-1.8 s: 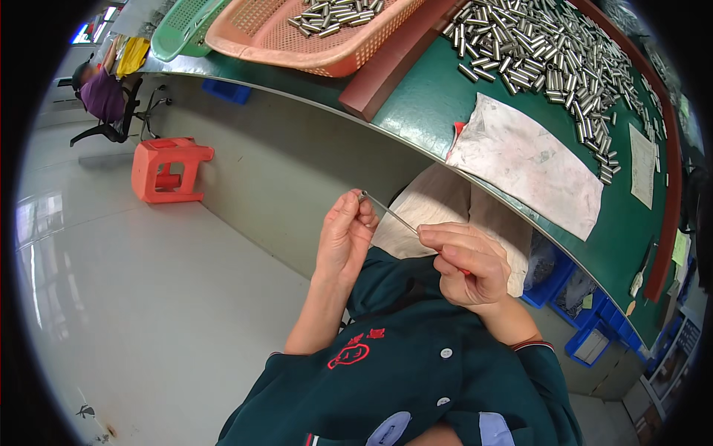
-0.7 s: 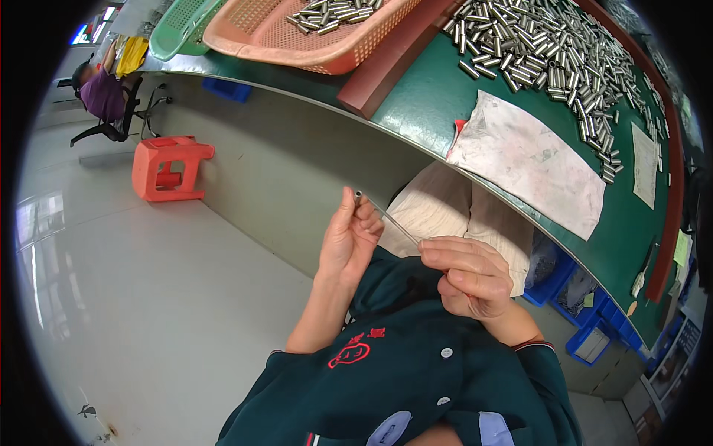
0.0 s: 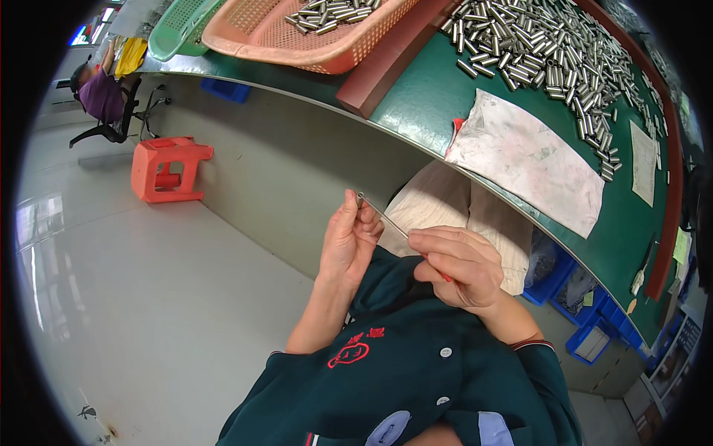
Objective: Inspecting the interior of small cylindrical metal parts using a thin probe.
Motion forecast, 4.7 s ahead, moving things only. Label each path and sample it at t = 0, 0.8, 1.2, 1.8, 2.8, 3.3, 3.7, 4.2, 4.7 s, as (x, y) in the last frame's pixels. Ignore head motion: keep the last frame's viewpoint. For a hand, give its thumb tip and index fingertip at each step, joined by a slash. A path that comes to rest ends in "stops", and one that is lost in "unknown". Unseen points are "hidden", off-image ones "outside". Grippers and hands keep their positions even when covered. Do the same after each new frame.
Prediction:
thin metal probe with red handle: (409, 239) (424, 235) (486, 264) (530, 244) (465, 246) (463, 237) (423, 226) (438, 232) (444, 232)
small steel cylinder: (360, 200) (346, 197) (372, 268) (381, 195) (393, 207) (390, 196) (388, 200) (381, 200) (385, 187)
left hand: (342, 190)/(356, 210) (326, 188)/(346, 201) (343, 238)/(372, 268) (362, 188)/(375, 191) (378, 200)/(387, 205) (375, 190)/(385, 194) (368, 193)/(380, 196) (362, 195)/(376, 194) (366, 186)/(377, 188)
right hand: (410, 272)/(428, 254) (425, 278)/(448, 263) (524, 323)/(550, 302) (583, 293)/(592, 265) (479, 265)/(504, 257) (483, 253)/(492, 244) (412, 229)/(416, 219) (436, 224)/(433, 218) (442, 224)/(442, 218)

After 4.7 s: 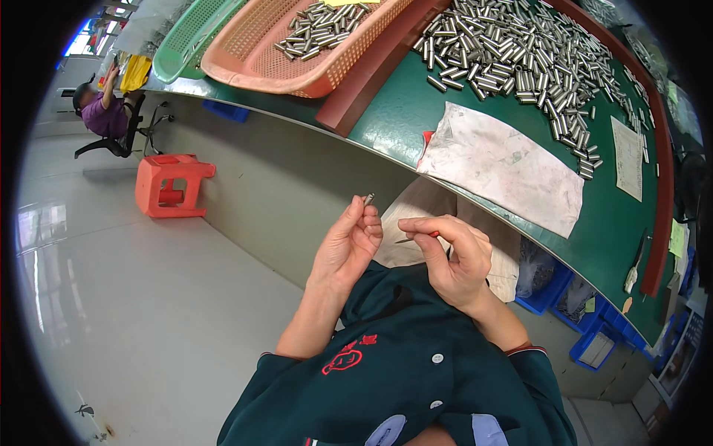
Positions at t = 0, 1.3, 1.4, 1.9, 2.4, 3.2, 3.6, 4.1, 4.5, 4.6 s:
thin metal probe with red handle: (418, 237) (434, 237) (443, 238) (493, 247) (545, 229) (548, 220) (436, 245) (391, 232) (395, 221) (392, 220)
small steel cylinder: (368, 200) (378, 214) (381, 206) (388, 200) (392, 189) (404, 171) (366, 192) (348, 201) (342, 203) (340, 203)
left hand: (350, 198)/(360, 201) (366, 217)/(370, 206) (374, 215)/(374, 203) (388, 206)/(384, 194) (392, 190)/(391, 180) (412, 181)/(410, 168) (370, 200)/(366, 182) (352, 209)/(349, 200) (344, 211)/(345, 204) (343, 210)/(345, 202)
right hand: (417, 231)/(415, 224) (427, 233)/(433, 228) (436, 235)/(444, 230) (505, 245)/(514, 238) (604, 236)/(604, 221) (606, 226)/(605, 212) (454, 283)/(469, 267) (417, 262)/(426, 245) (429, 247)/(430, 226) (432, 244)/(430, 224)

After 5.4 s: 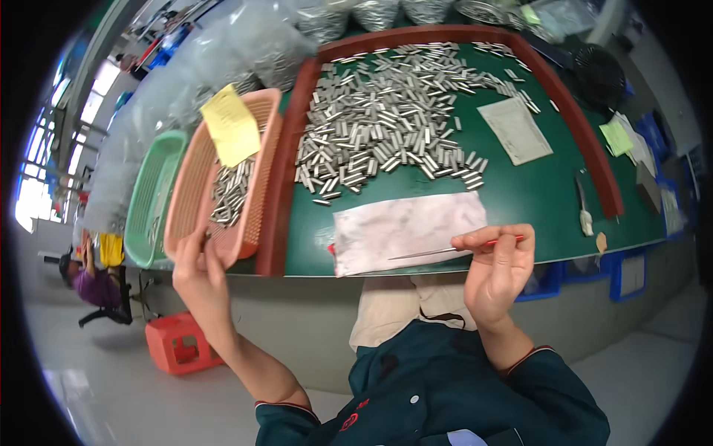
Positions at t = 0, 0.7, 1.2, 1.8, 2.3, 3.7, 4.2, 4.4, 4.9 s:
thin metal probe with red handle: (458, 249) (469, 251) (456, 237) (344, 329) (337, 330) stops
small steel cylinder: hidden hidden (385, 198) (314, 318) (318, 317) (309, 318) (312, 319) (304, 321) (311, 320)
left hand: (209, 242)/(202, 228) (428, 183)/(428, 176) (375, 209)/(375, 192) (311, 325)/(313, 320) (316, 324)/(314, 319) (305, 323)/(312, 313) (306, 323)/(313, 315) (300, 324)/(304, 317) (309, 324)/(307, 317)
right hand: (507, 235)/(502, 228) (463, 265)/(468, 252) (445, 242)/(456, 230) (349, 343)/(345, 329) (339, 336)/(337, 330) (341, 335)/(335, 331) (343, 340)/(334, 332) (344, 339)/(338, 338) (344, 337)/(340, 334)

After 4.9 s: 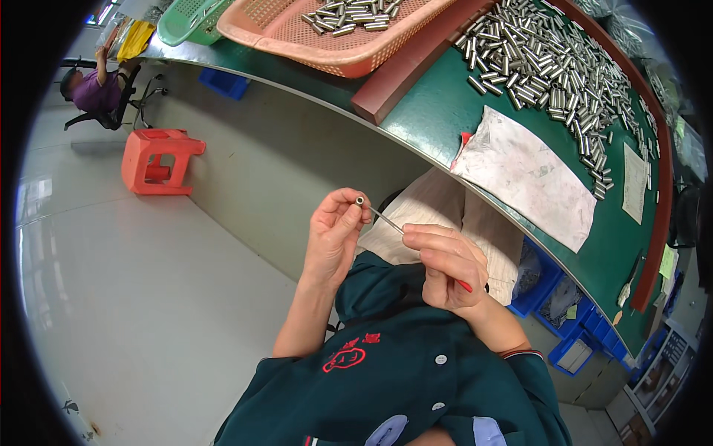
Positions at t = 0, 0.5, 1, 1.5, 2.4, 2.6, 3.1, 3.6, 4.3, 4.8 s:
thin metal probe with red handle: (417, 244) (415, 242) (402, 254) (410, 232) (400, 247) (413, 255) (420, 252) (416, 252) (416, 245) (420, 236)
small steel cylinder: (359, 203) (365, 205) (340, 192) (350, 201) (352, 202) (360, 208) (353, 208) (361, 215) (340, 198) (351, 202)
left hand: (354, 207)/(355, 196) (358, 212)/(357, 202) (335, 201)/(337, 194) (340, 208)/(342, 199) (350, 212)/(347, 203) (354, 216)/(348, 206) (339, 209)/(352, 206) (346, 214)/(358, 211) (326, 198)/(339, 196) (336, 201)/(349, 199)
right hand: (413, 252)/(424, 249) (407, 249)/(417, 245) (405, 268)/(408, 255) (408, 244)/(416, 238) (397, 271)/(400, 262) (408, 284)/(418, 268) (420, 267)/(428, 259) (415, 265)/(423, 256) (418, 271)/(433, 258) (417, 248)/(433, 240)

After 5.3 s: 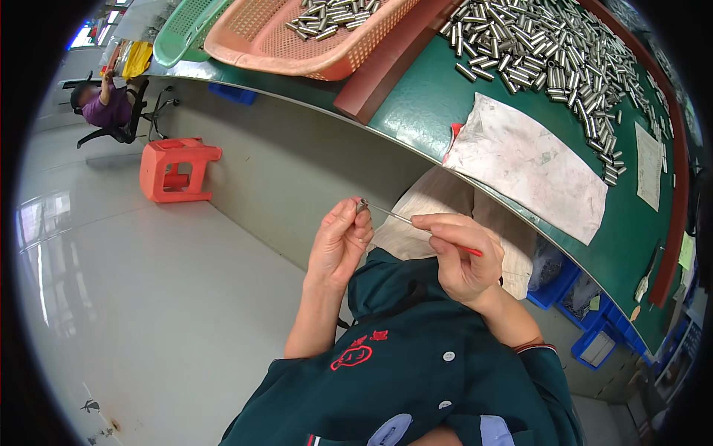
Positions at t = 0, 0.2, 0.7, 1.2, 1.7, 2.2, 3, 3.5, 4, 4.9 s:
thin metal probe with red handle: (423, 227) (442, 230) (443, 247) (442, 246) (444, 246) (588, 232) (548, 234) (532, 232) (584, 219) (579, 235)
small steel cylinder: (362, 206) (360, 210) (366, 216) (360, 220) (369, 212) (487, 174) (388, 188) (392, 189) (390, 184) hidden
left hand: (344, 202)/(356, 203) (347, 202)/(359, 208) (354, 206)/(363, 213) (350, 208)/(358, 217) (355, 206)/(366, 212) (471, 178)/(478, 163) (385, 190)/(386, 178) (384, 192)/(388, 172) (382, 186)/(397, 167) (593, 153)/(595, 149)
right hand: (425, 235)/(433, 227) (453, 242)/(458, 235) (447, 256)/(451, 244) (444, 256)/(455, 248) (453, 257)/(460, 247) (615, 270)/(616, 252) (586, 264)/(586, 245) (569, 258)/(570, 240) (614, 245)/(613, 231) (583, 238)/(587, 236)

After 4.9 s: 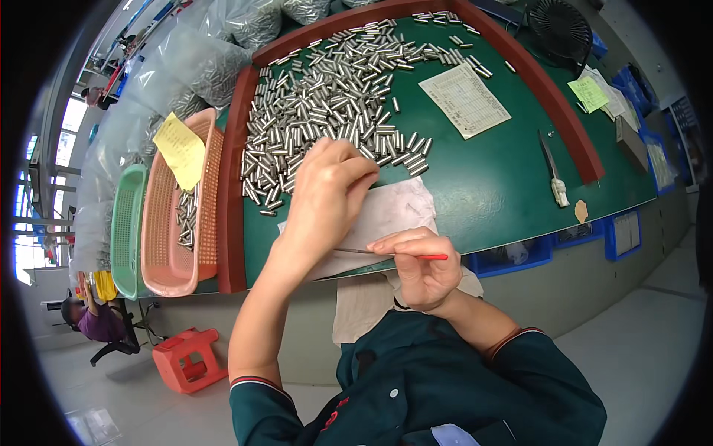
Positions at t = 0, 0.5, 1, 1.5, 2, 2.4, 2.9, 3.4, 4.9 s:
thin metal probe with red handle: (389, 254) (389, 255) (384, 250) (314, 321) (302, 334) (304, 330) (303, 336) (303, 331) (304, 338)
small steel cylinder: hidden hidden (260, 298) (275, 332) (285, 324) stops
left hand: (367, 178)/(366, 174) (372, 166)/(373, 160) (259, 299)/(247, 283) (264, 335)/(271, 329) (279, 329)/(278, 321) (285, 328)/(279, 322) (291, 330)/(284, 323) (288, 331)/(280, 327) (283, 333)/(285, 330)
right hand: (396, 252)/(400, 246) (384, 254)/(394, 249) (406, 252)/(413, 241) (330, 323)/(324, 312) (310, 337)/(304, 332) (309, 335)/(305, 330) (309, 342)/(302, 335) (310, 332)/(303, 329) (314, 351)/(301, 346)

